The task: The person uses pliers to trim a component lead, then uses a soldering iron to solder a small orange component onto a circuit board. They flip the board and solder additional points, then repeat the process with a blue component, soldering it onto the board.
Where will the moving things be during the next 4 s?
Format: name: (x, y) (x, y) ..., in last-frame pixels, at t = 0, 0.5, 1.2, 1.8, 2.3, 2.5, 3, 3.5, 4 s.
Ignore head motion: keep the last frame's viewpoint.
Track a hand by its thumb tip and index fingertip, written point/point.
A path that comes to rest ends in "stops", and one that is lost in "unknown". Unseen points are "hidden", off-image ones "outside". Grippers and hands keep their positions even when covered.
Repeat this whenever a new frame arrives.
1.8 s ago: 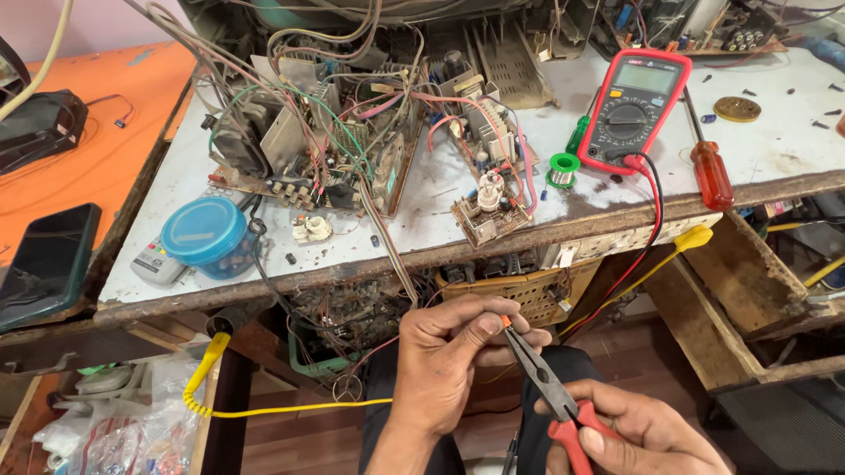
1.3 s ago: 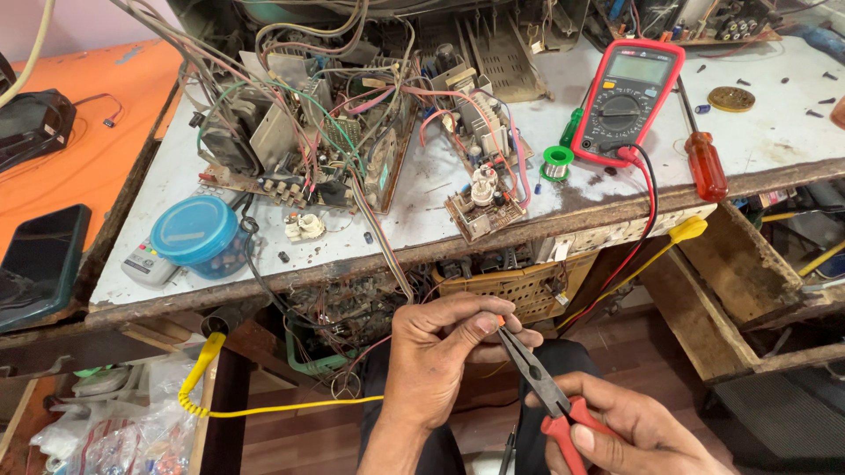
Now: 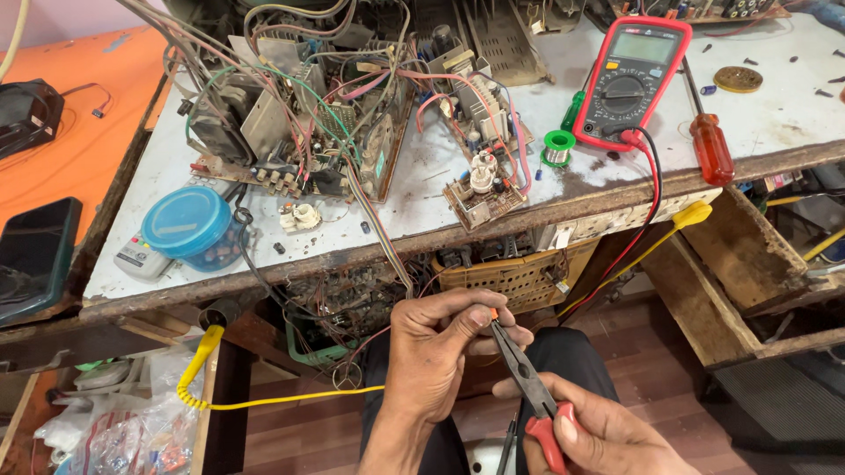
right hand: (554, 427)/(508, 392) (543, 427)/(509, 390) (541, 431)/(510, 386) (565, 424)/(521, 393) (568, 423)/(521, 395) (569, 420)/(525, 393) (556, 428)/(526, 389) stops

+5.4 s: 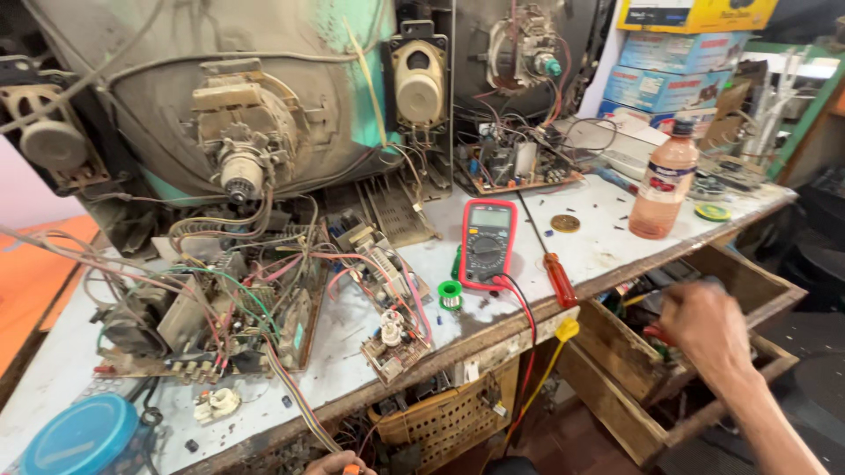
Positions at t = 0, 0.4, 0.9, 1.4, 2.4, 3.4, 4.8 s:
small orange component: (350, 468) (397, 458) (413, 443) (494, 408) (490, 422) (383, 423) (429, 363)
round tin of brown flux: (565, 223) (565, 223) (589, 213) (511, 410) (493, 442) (586, 257) (586, 257)
left hand: (361, 430)/(383, 439) (390, 457)/(392, 442) (406, 449)/(408, 428) (486, 418)/(483, 394) (480, 439)/(486, 408) (381, 427)/(347, 379) (405, 378)/(356, 324)
right hand: (663, 297)/(660, 299) (556, 225)/(578, 187) (581, 222)/(614, 188) (511, 445)/(567, 351) outside/(579, 375) (587, 262)/(616, 237) (440, 366)/(430, 351)

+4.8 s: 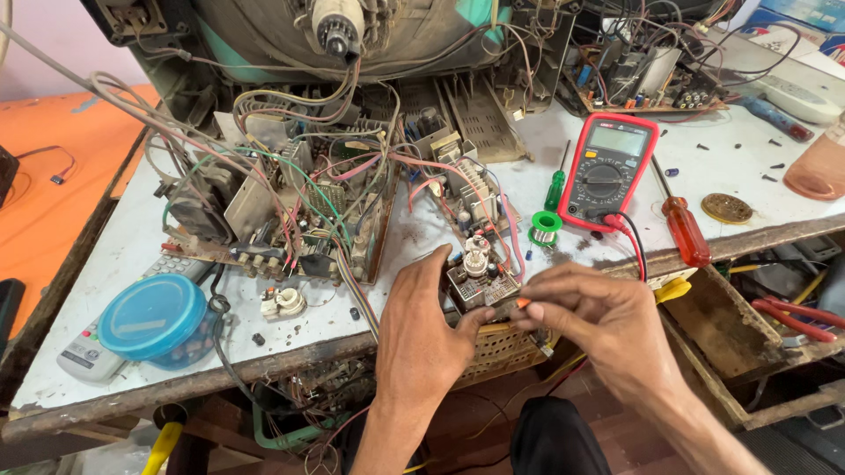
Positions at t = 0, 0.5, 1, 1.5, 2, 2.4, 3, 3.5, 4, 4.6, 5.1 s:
small orange component: (523, 303) (488, 283) (489, 293) stops
left hand: (490, 314)/(442, 244) (486, 321)/(440, 245) (474, 324)/(438, 243) (473, 329)/(437, 247) (475, 328)/(438, 248) (472, 325)/(439, 253) (473, 327)/(440, 258) stops
right hand: (536, 310)/(525, 291) (513, 291)/(492, 278) (511, 307)/(496, 289) (508, 305)/(492, 287) (500, 302)/(490, 287) (499, 297)/(493, 288) (495, 300)/(490, 285) (487, 296)/(491, 274) (488, 298)/(495, 271) (497, 303)/(507, 271) (494, 300)/(502, 269)

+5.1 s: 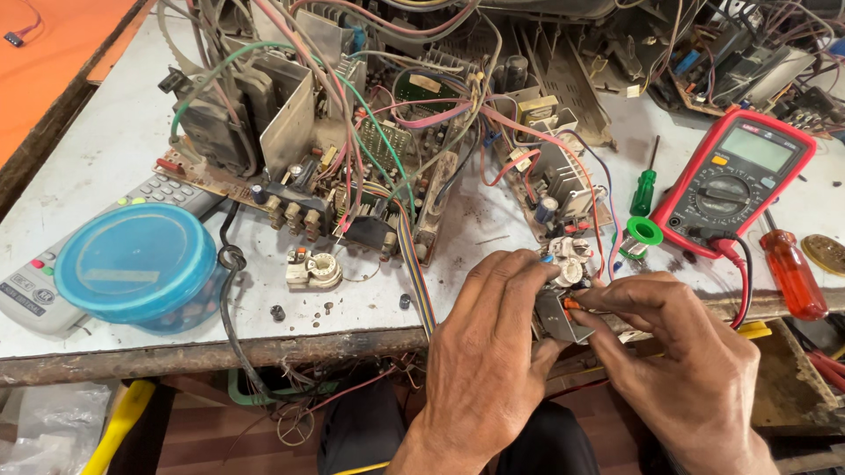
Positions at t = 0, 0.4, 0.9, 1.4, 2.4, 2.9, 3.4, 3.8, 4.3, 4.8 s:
small orange component: (570, 303) (568, 300) (596, 305) hidden hidden (601, 291) stops
small square circuit board with white socket: (569, 294) (568, 292) (591, 298) (624, 298) (601, 280) (586, 287) (595, 278) stops
yellow soldering iron: (136, 397) (136, 397) (136, 397) (136, 397) (136, 397) (136, 397) (136, 397) (136, 397) (130, 398) outside
left hand: (556, 346)/(547, 265) (554, 350)/(546, 266) (589, 348)/(573, 270) (584, 308)/(585, 277) (558, 307)/(574, 259) (541, 314)/(546, 264) (440, 367)/(438, 347) outside outside outside/(117, 456)
right hand: (585, 320)/(612, 286) (586, 320)/(602, 301) (643, 328)/(678, 282) (603, 358)/(694, 251) (579, 333)/(693, 218) outside outside outside outside/(83, 445) outside/(567, 465)

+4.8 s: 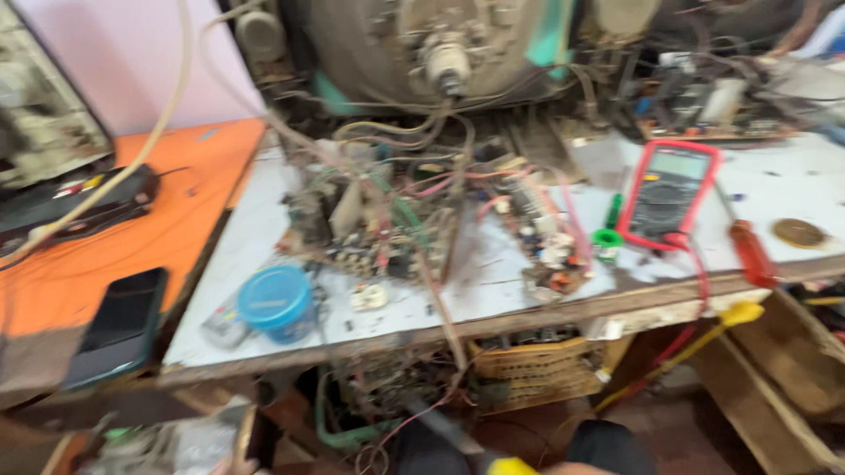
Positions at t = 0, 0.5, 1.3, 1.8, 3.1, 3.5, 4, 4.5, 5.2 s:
small square circuit board with white socket: (554, 270) (561, 267) (525, 270) (532, 271) stops
yellow soldering iron: (502, 464) (780, 404) (737, 384) (742, 325) (731, 319) (724, 317) (701, 371) (667, 349) (652, 349)
left hand: (283, 447)/(262, 430) (587, 293)/(547, 243) (508, 278)/(512, 279) (520, 277)/(519, 276) (521, 274)/(521, 276) (521, 274)/(522, 275) (518, 273)/(524, 279) stops
right hand: (533, 424)/(554, 404) outside (844, 402)/(817, 393) (833, 332)/(808, 330) (808, 322)/(789, 318) (798, 321)/(782, 316) (805, 386)/(753, 372) (747, 355)/(699, 343) (724, 355)/(681, 344)

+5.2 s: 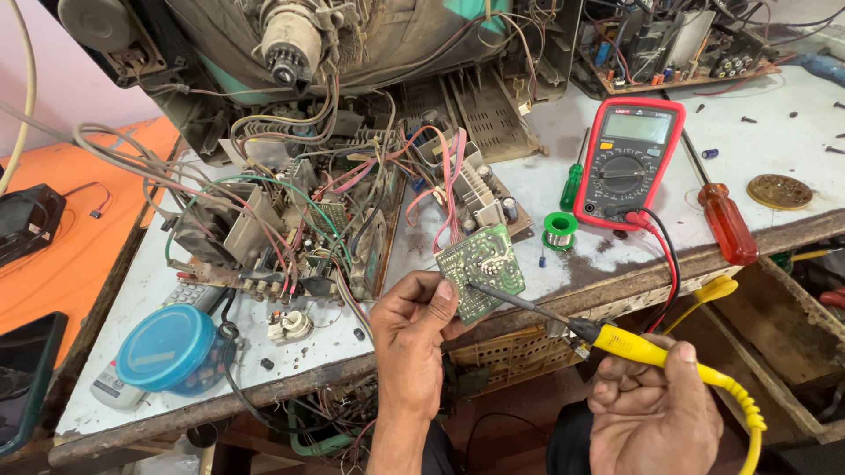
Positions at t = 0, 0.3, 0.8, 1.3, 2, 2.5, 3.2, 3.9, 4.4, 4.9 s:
small square circuit board with white socket: (481, 273) (479, 272) (477, 272) (477, 272) (475, 273) (478, 273) (475, 272) (479, 269) (463, 274) (465, 272)
yellow soldering iron: (621, 342) (608, 348) (605, 356) (607, 359) (607, 367) (637, 371) (689, 390) (770, 395) (721, 365) (680, 339)
left hand: (447, 281)/(455, 294) (444, 283)/(458, 295) (441, 279)/(454, 297) (438, 278)/(450, 297) (434, 279)/(447, 297) (440, 279)/(455, 296) (432, 278)/(454, 285) (489, 302)/(470, 280) (471, 300)/(449, 277) (466, 299)/(450, 281)
right hand: (696, 354)/(648, 342) (675, 361)/(631, 349) (666, 367)/(626, 358) (677, 374)/(629, 365) (677, 384)/(642, 378) (711, 390)/(668, 381) (765, 405)/(697, 402) (835, 410)/(750, 398) (813, 418)/(796, 405) (752, 358)/(733, 359)

